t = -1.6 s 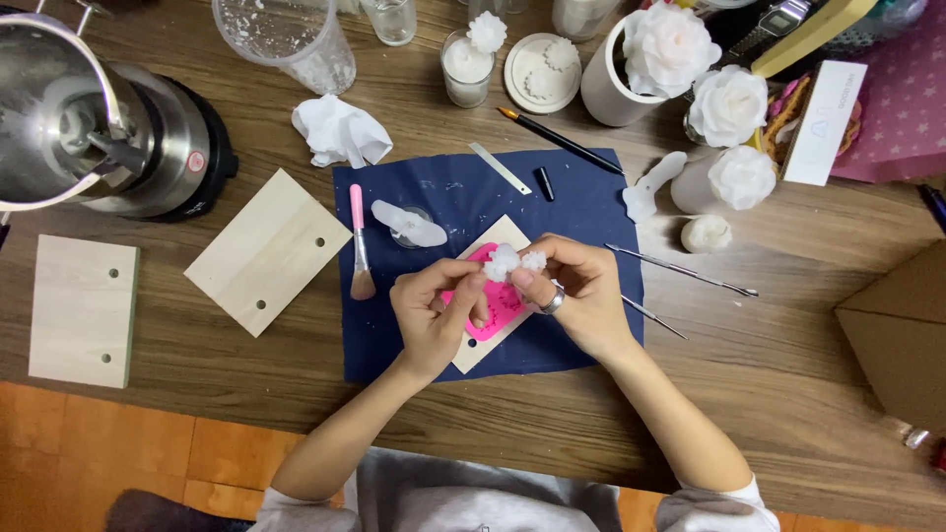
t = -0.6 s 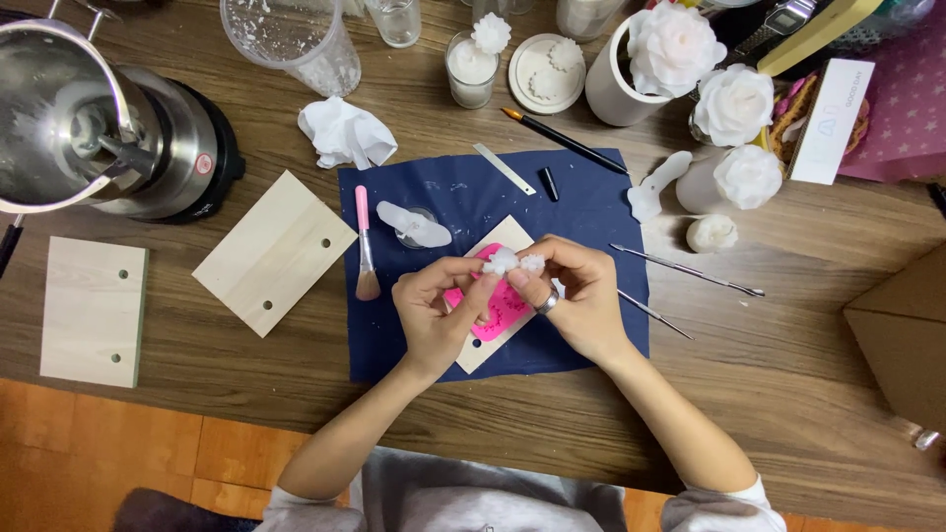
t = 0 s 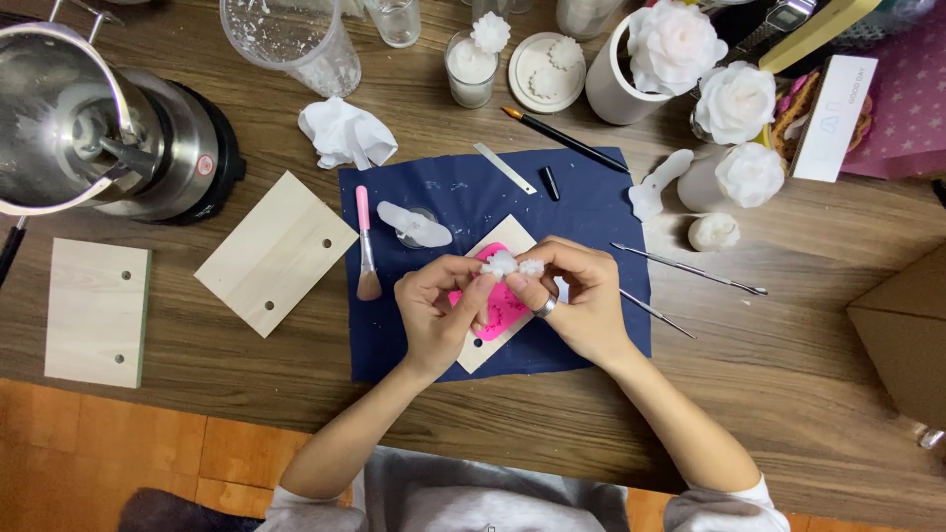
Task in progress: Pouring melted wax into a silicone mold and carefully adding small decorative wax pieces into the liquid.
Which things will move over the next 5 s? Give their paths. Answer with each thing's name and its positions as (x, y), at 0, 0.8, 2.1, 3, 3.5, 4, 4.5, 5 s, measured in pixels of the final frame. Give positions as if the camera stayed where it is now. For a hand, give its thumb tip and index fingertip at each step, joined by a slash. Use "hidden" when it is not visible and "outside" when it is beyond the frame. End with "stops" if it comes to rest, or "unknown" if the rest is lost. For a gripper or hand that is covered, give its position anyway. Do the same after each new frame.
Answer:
small white wax flower piece: (510, 265) (514, 273) (508, 305) (519, 295) (501, 278) (510, 298) (513, 310) (509, 275)
left hand: (494, 278)/(493, 277) (498, 285)/(501, 288) (495, 308)/(502, 317) (508, 276)/(517, 285) (520, 287)/(515, 283) (515, 298)/(518, 297) (512, 316)/(514, 314) (498, 259)/(514, 256)
right hand: (509, 273)/(510, 274) (515, 274)/(512, 275) (515, 305)/(506, 311) (527, 298)/(505, 282) (523, 283)/(543, 249) (527, 293)/(554, 265) (524, 308)/(555, 270) (515, 274)/(534, 263)

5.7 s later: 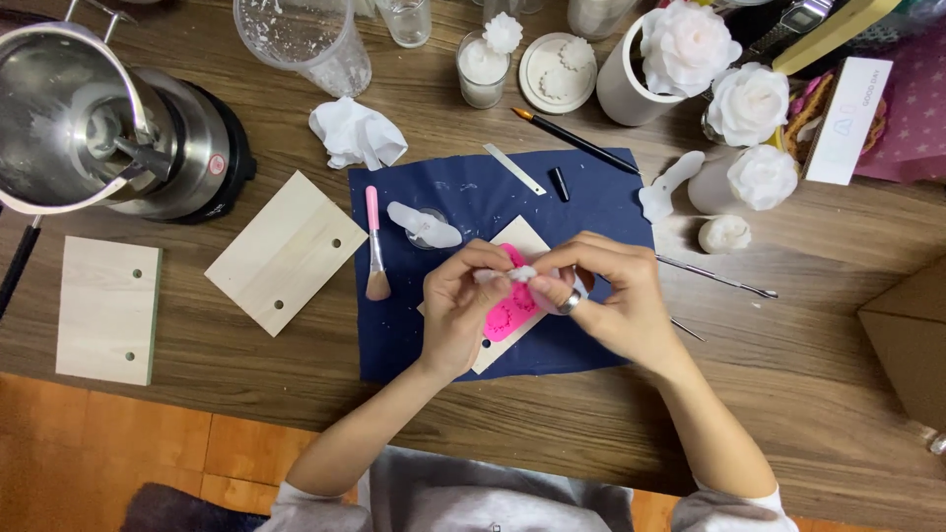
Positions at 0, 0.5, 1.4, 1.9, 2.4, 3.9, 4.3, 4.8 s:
small white wax flower piece: (516, 273) (520, 286) hidden hidden hidden outside outside (2, 97)
left hand: (512, 275)/(512, 272) (512, 270)/(514, 295) (522, 274)/(539, 269) (109, 218)/(195, 209) outside/(17, 85) outside outside outside/(22, 56)
right hand: (529, 278)/(533, 278) (520, 286)/(525, 294) (513, 300)/(532, 299) (584, 306)/(606, 319) (563, 316)/(582, 330) (556, 327)/(570, 332) stops

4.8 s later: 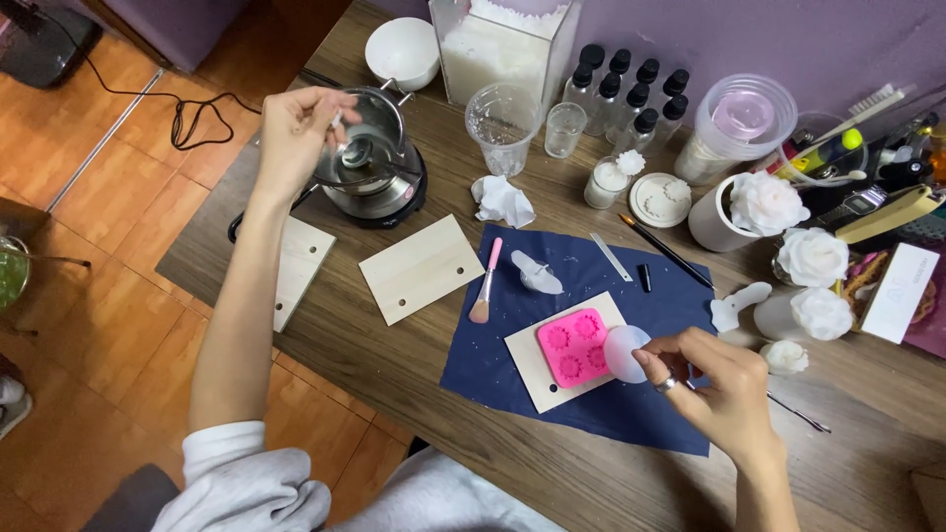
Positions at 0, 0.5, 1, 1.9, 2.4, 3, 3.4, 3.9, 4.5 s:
pink square silicone mold: (575, 347) (575, 347) (575, 347) (575, 347) (575, 347) (575, 347) (603, 347) (601, 352) (596, 364)
round translucent silicone mold: (628, 353) (628, 353) (630, 353) (646, 350) (652, 347) (692, 299) (693, 298) (691, 308) (675, 303)
left hand: (337, 99)/(357, 101) (344, 107)/(360, 116) (336, 92)/(352, 130) (335, 111)/(356, 135) (316, 76)/(341, 107) (473, 278)/(483, 291) (601, 348)/(607, 335) (600, 379)/(619, 330) (595, 388)/(618, 374)
right hand: (642, 357)/(649, 365) (667, 352)/(674, 363) (628, 383)/(635, 318) (652, 389)/(657, 332) (650, 384)/(662, 330) (673, 330)/(709, 277) (674, 326)/(715, 282) (672, 332)/(715, 291) (622, 374)/(609, 357)

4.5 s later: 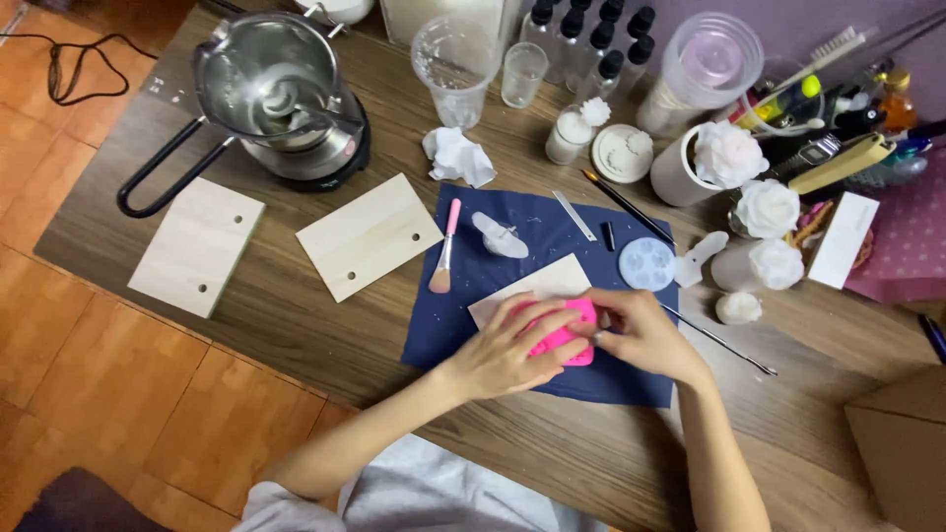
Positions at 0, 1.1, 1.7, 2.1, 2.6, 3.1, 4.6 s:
pink square silicone mold: (565, 331) (714, 407) (701, 372) (689, 362) stops
small white rosebud candle: (739, 307) (739, 307) (739, 307) (739, 307) (734, 317) (685, 358) (715, 311)
left hand: (562, 355)/(587, 340) (502, 269)/(497, 207) (493, 266)/(498, 203) (494, 267)/(495, 205) (492, 265)/(490, 203) (492, 266)/(488, 200) (496, 269)/(491, 209)
right hand: (588, 338)/(575, 322) (748, 410)/(763, 378) (729, 374)/(739, 360) (732, 367)/(771, 361) (721, 323)/(751, 313) (717, 364)/(669, 328) (701, 311)/(751, 300)

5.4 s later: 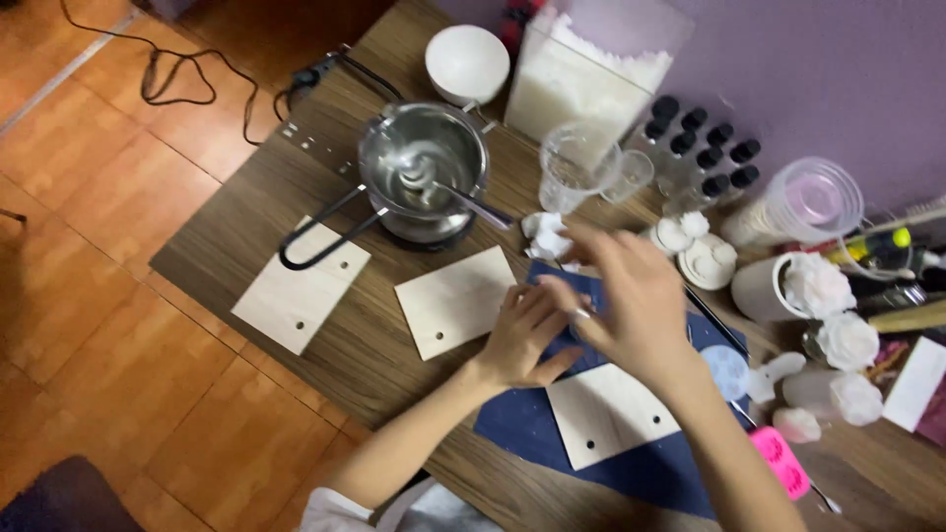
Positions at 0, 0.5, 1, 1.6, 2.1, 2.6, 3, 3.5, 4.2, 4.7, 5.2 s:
metal stirring spoon: (467, 202) (452, 142) (454, 152) (451, 130) (428, 151) (408, 160) (417, 182) (426, 141) (411, 135) (414, 144) (423, 138)
left hand: (592, 354)/(580, 318) (542, 312)/(527, 331) (348, 241)/(343, 225) (333, 233)/(321, 205) (350, 229)/(327, 203) (344, 230)/(324, 202) (338, 231)/(322, 201) (342, 232)/(324, 203) (343, 233)/(329, 203) stops
right hand: (547, 278)/(562, 234) (482, 151)/(471, 128) (492, 161)/(476, 142) (494, 146)/(479, 138) (469, 165)/(460, 164) (442, 170)/(433, 188) (453, 186)/(450, 207) (466, 143)/(463, 164) (441, 148)/(444, 170) (431, 156)/(443, 177) (448, 143)/(455, 170)

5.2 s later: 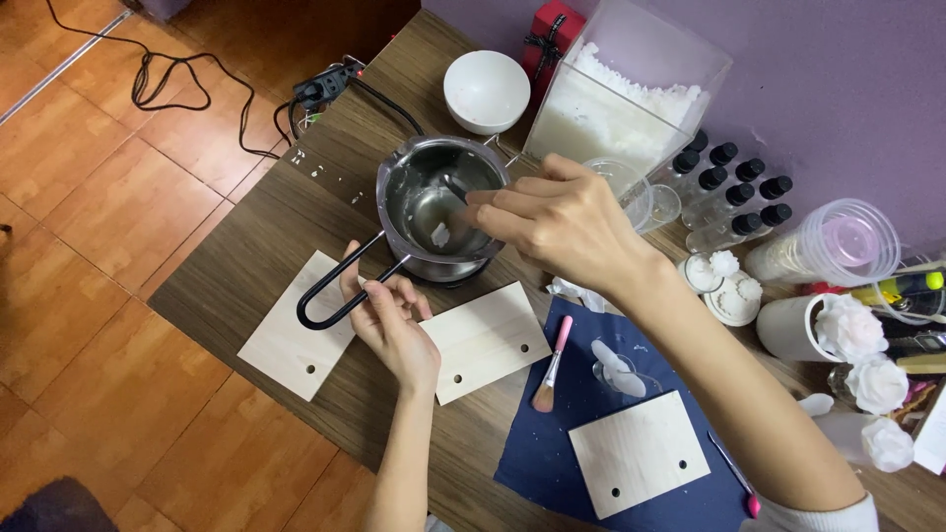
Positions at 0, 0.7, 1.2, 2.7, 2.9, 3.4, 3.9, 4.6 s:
metal stirring spoon: (457, 191) (459, 198) (459, 196) (470, 210) (470, 222) (458, 240) (450, 221) (452, 231)
left hand: (363, 282)/(350, 249) (366, 283)/(353, 250) (390, 287)/(367, 264) (389, 293)/(365, 270) (393, 300)/(375, 274) (377, 286)/(361, 257) (369, 290)/(361, 254) (369, 286)/(358, 251)
right hand: (486, 200)/(491, 227) (494, 207)/(501, 231) (506, 209)/(510, 235) (518, 216)/(514, 229) (531, 214)/(516, 235) (500, 217)/(484, 231) (489, 216)/(475, 226) (495, 223)/(475, 228)

